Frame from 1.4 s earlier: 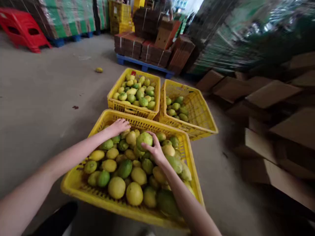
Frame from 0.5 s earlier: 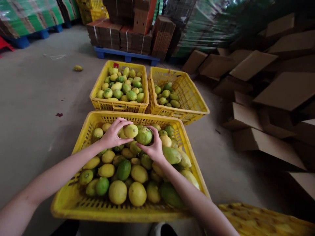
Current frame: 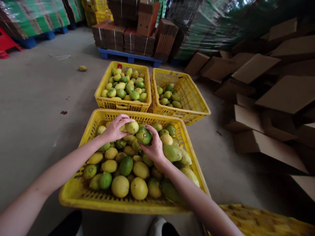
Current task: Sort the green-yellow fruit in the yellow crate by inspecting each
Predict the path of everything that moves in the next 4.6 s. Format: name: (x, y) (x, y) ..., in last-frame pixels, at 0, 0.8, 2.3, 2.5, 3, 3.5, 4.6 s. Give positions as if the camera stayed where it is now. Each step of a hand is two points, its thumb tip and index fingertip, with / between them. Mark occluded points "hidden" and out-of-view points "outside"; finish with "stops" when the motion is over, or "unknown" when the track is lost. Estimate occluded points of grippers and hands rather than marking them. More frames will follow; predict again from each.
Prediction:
large bumpy green lemon: (144, 136) (148, 138) (150, 135) (152, 131) (154, 136) (148, 137) (149, 135)
small yellow lemon: (131, 127) (132, 134) (124, 123) (124, 120) (125, 124) (125, 126) (120, 124)
left hand: (130, 131)/(135, 122) (135, 123)/(133, 136) (127, 116)/(128, 120) (124, 113)/(125, 116) (124, 116)/(131, 120) (122, 116)/(131, 119) (117, 117)/(123, 119)
right hand: (140, 141)/(145, 128) (153, 126)/(140, 138) (152, 131)/(147, 129) (156, 128)/(153, 127) (159, 127)/(154, 129) (153, 129)/(149, 128) (153, 128)/(152, 128)

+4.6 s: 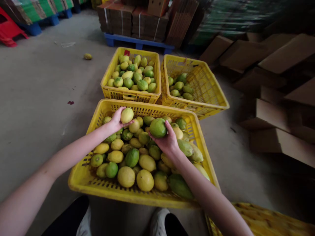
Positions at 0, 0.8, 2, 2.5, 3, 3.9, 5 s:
large bumpy green lemon: (158, 128) (157, 128) (156, 132) (152, 133) (150, 132) (155, 130) (157, 135)
small yellow lemon: (127, 115) (130, 116) (128, 122) (129, 123) stops
left hand: (125, 108)/(130, 110) (130, 109)/(135, 113) (128, 115)/(135, 119) unknown
right hand: (163, 121)/(162, 120) (166, 120)/(156, 121) (157, 120)/(155, 124) (155, 123)/(152, 126) (154, 122)/(149, 126) (158, 122)/(157, 122) (161, 121)/(154, 125)

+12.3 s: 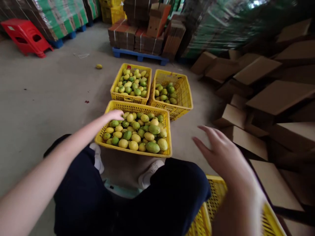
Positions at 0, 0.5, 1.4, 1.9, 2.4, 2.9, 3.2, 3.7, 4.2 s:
green oval lemon: hidden hidden (158, 115) (155, 119) (160, 120) (160, 118) (157, 119) (152, 117) (152, 118)
pale yellow-green lemon: hidden hidden hidden (139, 110) (145, 113) (147, 110) (143, 113) (137, 117) (133, 108)
left hand: (121, 121)/(121, 116) (132, 130)/(134, 122) (126, 137)/(126, 131) (138, 118)/(137, 109) (147, 122)/(146, 107) (149, 114)/(150, 107) (144, 108)/(147, 107) (136, 108)/(142, 107) (131, 100)/(133, 102)
right hand: (190, 138)/(190, 131) (145, 125)/(145, 120) (158, 108)/(156, 112) (151, 121)/(154, 114) (151, 124)/(160, 113) (156, 117)/(157, 113) (161, 112)/(157, 115) (159, 108)/(150, 108) (158, 109)/(151, 112)

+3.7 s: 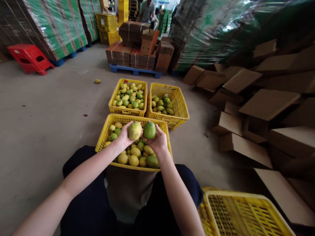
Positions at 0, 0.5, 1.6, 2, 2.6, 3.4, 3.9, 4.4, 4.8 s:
green oval lemon: (150, 130) (150, 130) (149, 130) (150, 126) (152, 129) (157, 131) (144, 143) (135, 90) hidden
pale yellow-green lemon: (135, 130) (130, 123) (132, 125) (130, 121) (132, 123) (133, 128) (122, 118) (102, 110) (102, 114)
left hand: (134, 122)/(139, 121) (128, 114)/(131, 116) (130, 119)/(135, 115) (128, 117)/(135, 115) (130, 115)/(136, 114) (131, 121)/(137, 114) (118, 113)/(124, 107) (98, 108)/(103, 102) (97, 109)/(100, 105)
right hand: (156, 121)/(148, 122) (155, 122)/(149, 125) (154, 120)/(145, 121) (155, 121)/(149, 121) (157, 121)/(151, 121) (163, 124)/(157, 121) (143, 134)/(145, 137) (140, 87)/(143, 88) (170, 125)/(174, 124)

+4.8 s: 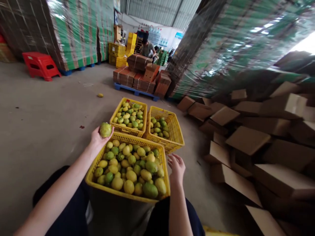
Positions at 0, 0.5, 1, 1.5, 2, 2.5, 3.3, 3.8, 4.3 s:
pale yellow-green lemon: (105, 130) (120, 159) (141, 152) hidden hidden hidden hidden hidden hidden
left hand: (101, 125)/(105, 121) (122, 155)/(122, 153) (141, 144)/(142, 145) (115, 162)/(112, 163) (106, 176)/(104, 171) (111, 176)/(109, 166) (112, 173)/(107, 166) (115, 170)/(110, 165) (127, 136)/(127, 145)
right hand: (169, 151)/(173, 150) (188, 163)/(190, 162) (188, 168)/(190, 167) (185, 164)/(187, 164) (144, 164)/(143, 165) (122, 181)/(122, 179) (125, 183)/(136, 171) (123, 171)/(125, 166) (136, 148)/(135, 151)

